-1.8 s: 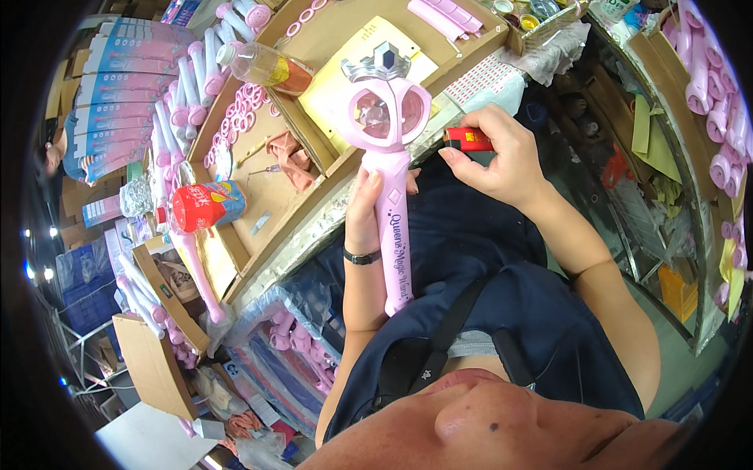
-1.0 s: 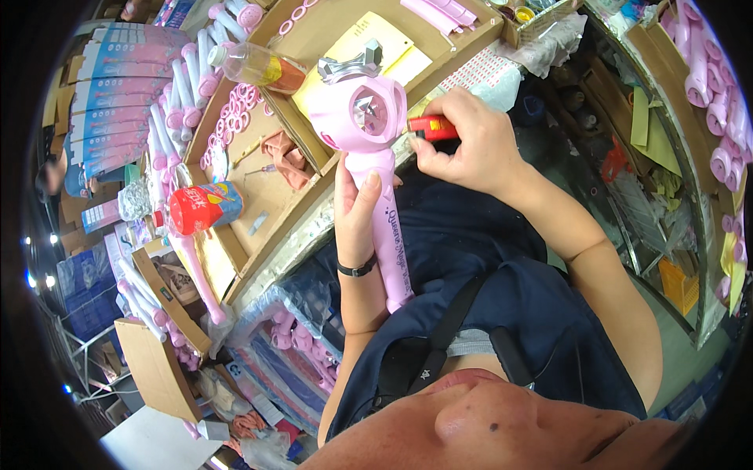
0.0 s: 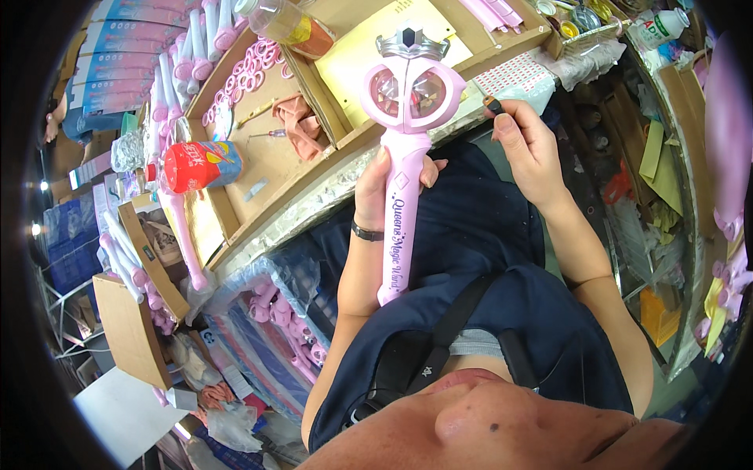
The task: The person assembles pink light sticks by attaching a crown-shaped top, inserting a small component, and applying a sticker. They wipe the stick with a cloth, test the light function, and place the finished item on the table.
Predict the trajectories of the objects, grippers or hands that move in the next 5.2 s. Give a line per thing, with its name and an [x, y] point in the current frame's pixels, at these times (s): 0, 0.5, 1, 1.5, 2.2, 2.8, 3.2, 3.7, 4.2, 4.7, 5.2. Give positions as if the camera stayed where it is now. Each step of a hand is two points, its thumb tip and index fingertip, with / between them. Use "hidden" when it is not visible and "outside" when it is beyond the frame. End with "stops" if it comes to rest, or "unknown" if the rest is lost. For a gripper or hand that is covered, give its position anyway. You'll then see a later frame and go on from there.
pink crown-topped light stick: [404, 168] [397, 163] [379, 154] [379, 153] [386, 160] [339, 166] [320, 182] [317, 184] [320, 191] [291, 214] [327, 224]
small red lighter: [494, 107] [482, 120] [463, 128] [447, 133] [550, 53] hidden hidden hidden hidden hidden hidden
thin metal blade: hidden hidden hidden hidden hidden hidden hidden hidden [401, 133] [401, 133] [399, 116]
left hand: [373, 145]/[427, 152] [379, 152]/[409, 136] [379, 151]/[363, 112] [382, 152]/[354, 119] [358, 150]/[401, 139] [314, 165]/[345, 144] [295, 185]/[319, 151] [285, 181]/[317, 147] [305, 205]/[300, 174] [258, 216]/[284, 177] [300, 200]/[328, 192]
right hand: [495, 118]/[491, 113] [486, 129]/[474, 120] [467, 118]/[456, 146] [444, 107]/[435, 142] [548, 36]/[526, 24] unknown

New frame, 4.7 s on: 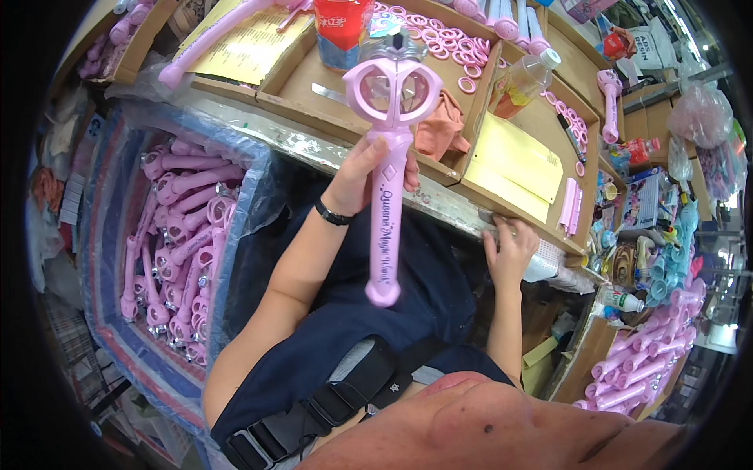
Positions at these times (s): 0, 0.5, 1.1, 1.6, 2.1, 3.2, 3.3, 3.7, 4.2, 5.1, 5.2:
pink crown-topped light stick: [388, 170] [399, 211] [410, 219] [411, 221] [413, 220] [415, 226] [404, 216] [399, 164] [402, 176] [364, 169] [361, 167]
thin metal blade: [489, 219] [521, 220] [466, 187] [464, 187] [499, 180] hidden hidden hidden hidden hidden hidden
left hand: [376, 137]/[411, 141] [411, 174]/[423, 192] [422, 185]/[433, 199] [425, 187]/[434, 203] [427, 188]/[433, 203] [434, 228]/[437, 208] [414, 215]/[424, 199] [407, 181]/[418, 146] [425, 209]/[418, 158] [357, 135]/[266, 108] [346, 128]/[262, 100]
right hand: [486, 232]/[501, 217] [518, 227]/[525, 222] [477, 195]/[481, 188] [478, 194]/[480, 189] [492, 189]/[500, 183] [494, 166]/[499, 141] [538, 166]/[555, 146] [367, 280]/[375, 249] [374, 273]/[385, 254] [403, 259]/[419, 235] [404, 257]/[421, 232]

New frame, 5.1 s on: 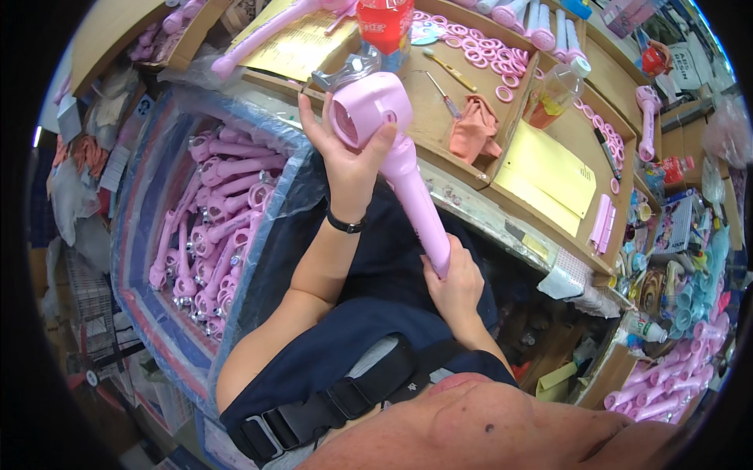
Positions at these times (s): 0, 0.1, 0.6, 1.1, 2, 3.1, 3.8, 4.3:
pink crown-topped light stick: [398, 164] [395, 162] [362, 171] [352, 167] [369, 183] [348, 191] [325, 189] [339, 190]
left hand: [391, 130]/[310, 101] [381, 123]/[307, 94] [308, 99]/[285, 84] [281, 99]/[283, 82] [301, 181]/[366, 132] [337, 174]/[344, 152] [262, 170]/[300, 132] [292, 179]/[319, 136]
right hand: [429, 257]/[446, 235] [431, 256]/[449, 232] [438, 296]/[429, 245] [456, 258]/[422, 249] [574, 175]/[585, 164] [580, 172]/[583, 159] [593, 170]/[594, 164] [582, 173]/[581, 164]

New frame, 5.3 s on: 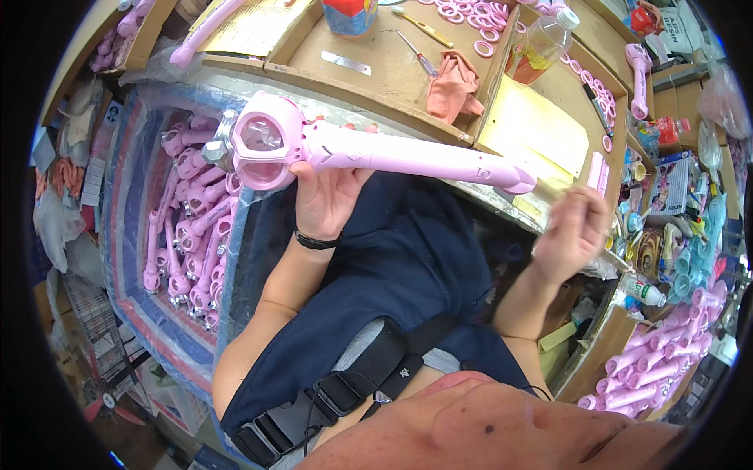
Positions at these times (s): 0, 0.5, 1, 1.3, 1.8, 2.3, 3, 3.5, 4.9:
pink crown-topped light stick: [353, 149] [361, 158] [364, 158] [325, 139] [408, 60] [560, 68] [586, 27] [589, 18] [589, 18]
yellow sticker sheet: [535, 133] [535, 133] [535, 133] [535, 133] [535, 133] [535, 133] [535, 133] [546, 135] [534, 205]
clear bottle of amber drink: [541, 47] [541, 47] [541, 47] [541, 47] [541, 47] [541, 47] [541, 47] [553, 42] [573, 54]
clear printed label sticker: hidden [449, 168] [444, 171] [428, 174] [417, 167] [544, 158] hidden hidden hidden
left hand: [290, 170]/[329, 118] [301, 177]/[335, 125] [306, 178]/[340, 125] [267, 166]/[310, 89] [380, 101]/[379, 61] [402, 145]/[429, 158] [421, 173]/[429, 171] [554, 62]/[547, 8] [452, 218]/[461, 204]
right hand: [573, 196]/[579, 190] [470, 170]/[477, 169] [455, 169]/[472, 167] [476, 191]/[508, 154] [391, 212]/[407, 189] [506, 213]/[501, 187] [586, 40]/[584, 48] [575, 138]/[580, 141] [542, 257]/[568, 228]

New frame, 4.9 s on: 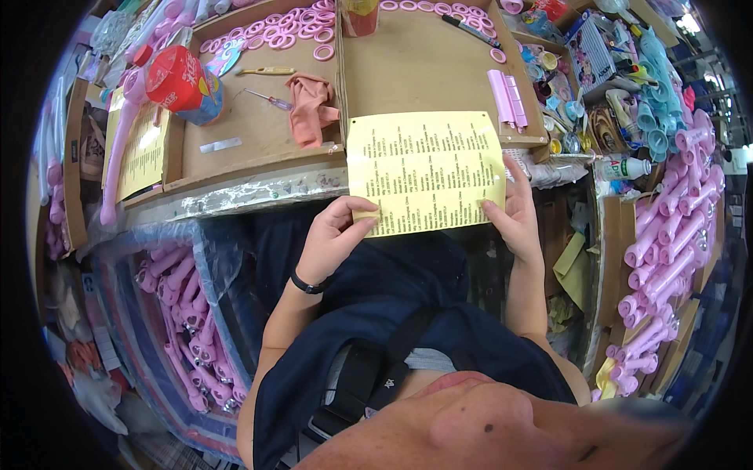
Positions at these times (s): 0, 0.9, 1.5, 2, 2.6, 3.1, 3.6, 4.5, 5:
pink crown-topped light stick: hidden hidden hidden hidden hidden hidden hidden [168, 338] [260, 183]
yellow sticker sheet: [426, 172] [439, 196] [465, 240] [425, 85] [408, 99] [420, 86] [382, 105] stops
clear bottle of amber drink: [360, 14] [360, 14] [360, 14] [360, 14] outside [471, 61] [476, 53] stops
salmon-pink cloth: [311, 109] [311, 109] [311, 109] [311, 109] [311, 109] [311, 109] [311, 109] [311, 109] [321, 98]
left hand: [372, 222]/[374, 206] [462, 245]/[478, 225] [387, 237]/[366, 236] [404, 58]/[394, 32] [423, 141]/[414, 72] [423, 137]/[423, 83] [202, 305]/[207, 311] [199, 362]/[195, 355] [298, 279]/[277, 235]
right hand: [485, 205]/[497, 162] [497, 255]/[523, 217] [547, 212]/[551, 203] [452, 34]/[462, 35] [348, 9]/outside [470, 55]/[494, 31] [534, 89]/[552, 77] [334, 105]/[333, 99] [327, 49]/[336, 50]

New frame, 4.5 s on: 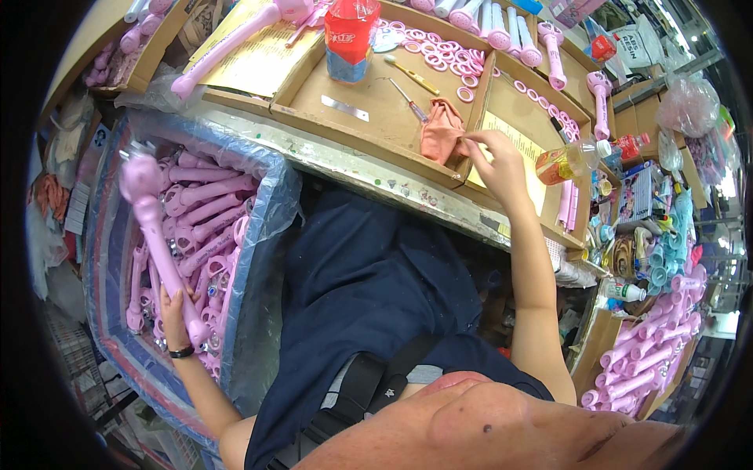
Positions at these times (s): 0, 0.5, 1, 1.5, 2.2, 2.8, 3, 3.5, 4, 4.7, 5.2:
pink crown-topped light stick: [159, 244] [383, 164] [420, 163] [464, 161] [472, 152] [368, 158] [351, 161] [345, 173] [335, 164] [324, 163] [342, 175]
salmon-pink cloth: [441, 130] [449, 128] [404, 134] [410, 195] [404, 205] [408, 281] [411, 272] [410, 286] [417, 256] [448, 228] [514, 229]
left hand: [178, 287]/[176, 277] [372, 263]/[365, 215] [422, 236]/[411, 193] [432, 254]/[425, 203] [365, 195]/[391, 183] [321, 107]/[362, 106] [294, 123]/[338, 113] [260, 163]/[362, 113] [277, 126]/[311, 114] [253, 142]/[298, 117] [332, 136]/[359, 136]
right hand: [470, 143]/[470, 137] [477, 96]/[480, 100] [475, 124]/[499, 109] [433, 184]/[422, 173] [443, 176]/[444, 156] [424, 278]/[406, 243] [431, 262]/[448, 232] [417, 253]/[396, 268] [448, 229]/[425, 226] [454, 222]/[434, 217] [497, 228]/[493, 220]

